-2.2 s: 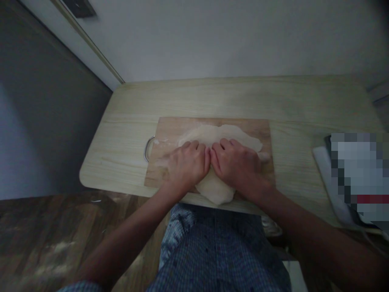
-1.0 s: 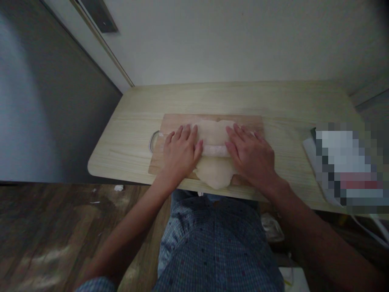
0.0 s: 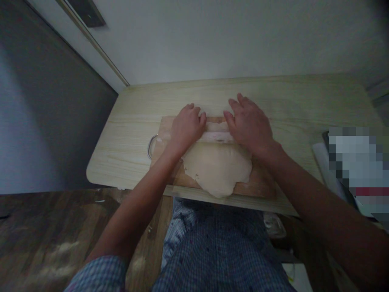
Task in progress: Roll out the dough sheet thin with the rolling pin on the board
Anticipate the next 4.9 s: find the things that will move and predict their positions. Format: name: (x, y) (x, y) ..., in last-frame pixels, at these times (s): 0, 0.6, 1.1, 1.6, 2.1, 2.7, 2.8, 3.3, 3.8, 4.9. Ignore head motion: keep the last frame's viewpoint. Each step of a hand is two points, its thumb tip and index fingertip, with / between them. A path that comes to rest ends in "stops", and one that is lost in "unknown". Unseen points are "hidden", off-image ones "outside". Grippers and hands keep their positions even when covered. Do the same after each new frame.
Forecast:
wooden rolling pin: (215, 137) (214, 149) (215, 158) (215, 148) (213, 138) (213, 148) (214, 151) (215, 164) (215, 144) (217, 129)
left hand: (204, 112)/(201, 118) (211, 143)/(210, 135) (216, 159)/(209, 153) (215, 141)/(208, 145) (216, 123)/(206, 135) (214, 143)/(209, 145) (214, 150)/(209, 149) (212, 181)/(210, 157) (218, 140)/(217, 127) (208, 112)/(204, 117)
right hand: (226, 113)/(227, 100) (220, 150)/(218, 137) (219, 164)/(220, 153) (220, 145)/(222, 146) (216, 126)/(219, 137) (218, 147)/(220, 147) (219, 155)/(221, 151) (223, 184)/(223, 159) (224, 140)/(224, 128) (228, 116)/(226, 115)

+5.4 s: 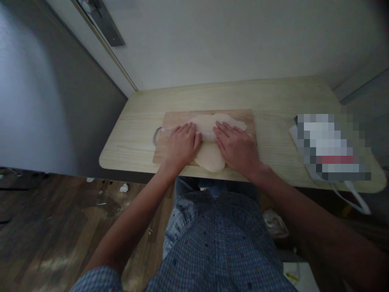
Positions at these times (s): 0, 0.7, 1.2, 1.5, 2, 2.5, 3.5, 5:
wooden rolling pin: (208, 136) (206, 129) (205, 120) (205, 121) (206, 140) (209, 132) (213, 119) (213, 123)
left hand: (200, 134)/(200, 129) (197, 117)/(196, 118) (196, 101)/(195, 105) (194, 105)/(192, 113) (204, 142)/(203, 131) (212, 127)/(213, 118) (215, 102)/(212, 108) (214, 107)/(212, 104)
right hand: (218, 140)/(212, 130) (209, 124)/(211, 113) (207, 102)/(211, 100) (211, 106)/(211, 107) (217, 152)/(214, 138) (221, 137)/(215, 124) (225, 107)/(225, 114) (222, 108)/(222, 102)

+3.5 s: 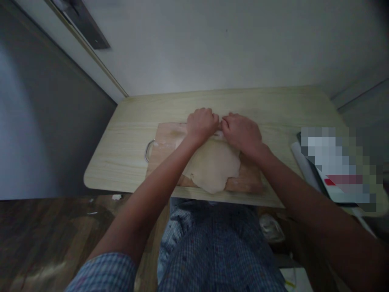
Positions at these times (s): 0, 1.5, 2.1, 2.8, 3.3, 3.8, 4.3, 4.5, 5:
wooden rolling pin: (211, 131) (210, 137) (211, 131) (209, 152) (205, 148) (203, 137) (202, 134) (201, 138) (200, 148)
left hand: (213, 114)/(210, 119) (212, 120)/(209, 115) (209, 115)/(204, 120) (209, 154)/(201, 148) (204, 148)/(199, 135) (199, 124)/(193, 114) (192, 116)/(188, 120) (193, 122)/(189, 126) (195, 147)/(193, 145)
right hand: (224, 121)/(223, 126) (220, 122)/(220, 113) (219, 117)/(221, 124) (216, 152)/(212, 142) (208, 142)/(207, 131) (200, 122)/(197, 115) (198, 119)/(199, 120) (197, 126)/(200, 127) (201, 150)/(200, 142)

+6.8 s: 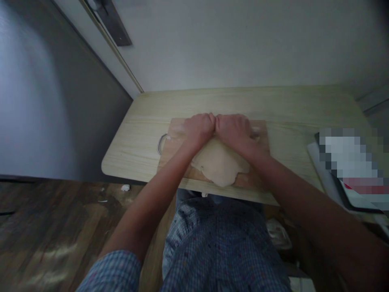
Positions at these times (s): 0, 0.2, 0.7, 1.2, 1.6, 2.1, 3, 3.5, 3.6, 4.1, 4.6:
wooden rolling pin: (216, 131) (214, 137) (214, 152) (215, 139) (215, 127) (215, 126) (213, 144) (216, 149) (217, 148) (222, 130) (224, 123)
left hand: (212, 114)/(207, 122) (213, 125)/(209, 130) (217, 159)/(217, 147) (216, 134)/(215, 132) (210, 108)/(208, 116) (209, 105)/(208, 111) (208, 148)/(207, 134) (212, 149)/(212, 137) (213, 146)/(213, 134) (217, 113)/(210, 121) (211, 104)/(209, 106)
right hand: (217, 117)/(218, 124) (216, 127)/(216, 130) (220, 160)/(212, 145) (219, 136)/(212, 131) (214, 107)/(213, 114) (214, 105)/(213, 113) (225, 151)/(222, 140) (235, 158)/(235, 146) (235, 157)/(234, 143) (238, 121)/(235, 120) (237, 106)/(238, 110)

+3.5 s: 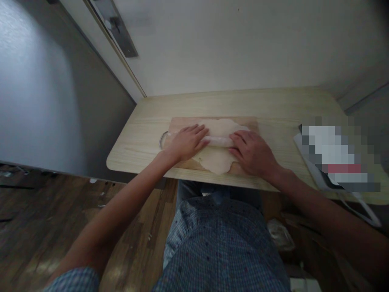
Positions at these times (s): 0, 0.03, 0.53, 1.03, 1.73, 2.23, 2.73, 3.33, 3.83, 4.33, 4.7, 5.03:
wooden rolling pin: (212, 142) (213, 141) (218, 126) (219, 121) (220, 125) (222, 129) (220, 123) stops
pale dough sheet: (218, 145) (218, 145) (219, 143) (217, 143) (218, 139) (215, 138) (215, 138) (215, 138) (217, 137) stops
left hand: (208, 141)/(209, 132) (209, 138)/(209, 130) (212, 111)/(206, 119) (208, 104)/(205, 106) (208, 113)/(204, 120) (202, 134)/(190, 117) (212, 152)/(207, 131) (223, 166)/(231, 150) (232, 157)/(234, 154) (232, 157)/(233, 157) (232, 158)/(234, 156) (235, 157)/(236, 157)
right hand: (229, 148)/(229, 138) (229, 147)/(229, 136) (231, 116)/(229, 117) (230, 105)/(232, 110) (230, 117)/(228, 119) (229, 136)/(226, 126) (236, 128)/(232, 124) (234, 133)/(230, 125) stops

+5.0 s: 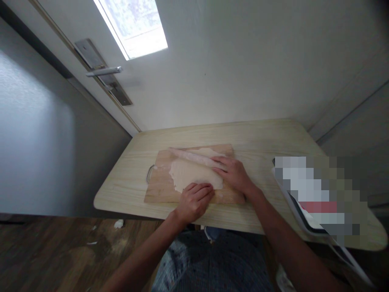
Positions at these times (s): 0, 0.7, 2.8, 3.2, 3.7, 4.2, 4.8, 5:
wooden rolling pin: (202, 160) (206, 157) (229, 123) (227, 123) (229, 123) (226, 124) (223, 128) (211, 139)
left hand: (213, 197)/(216, 195) (191, 194)/(204, 181) (182, 174)/(181, 177) (187, 179)/(181, 186) (183, 182)/(178, 189) (186, 183)/(182, 186) (182, 179)/(182, 188) (159, 174)/(165, 180)
right hand: (214, 168)/(210, 160) (218, 166)/(215, 158) (244, 154)/(243, 148) (242, 155)/(241, 149) (241, 154)/(242, 149) (242, 154)/(242, 150) (240, 156)/(240, 150) (232, 161)/(231, 153)

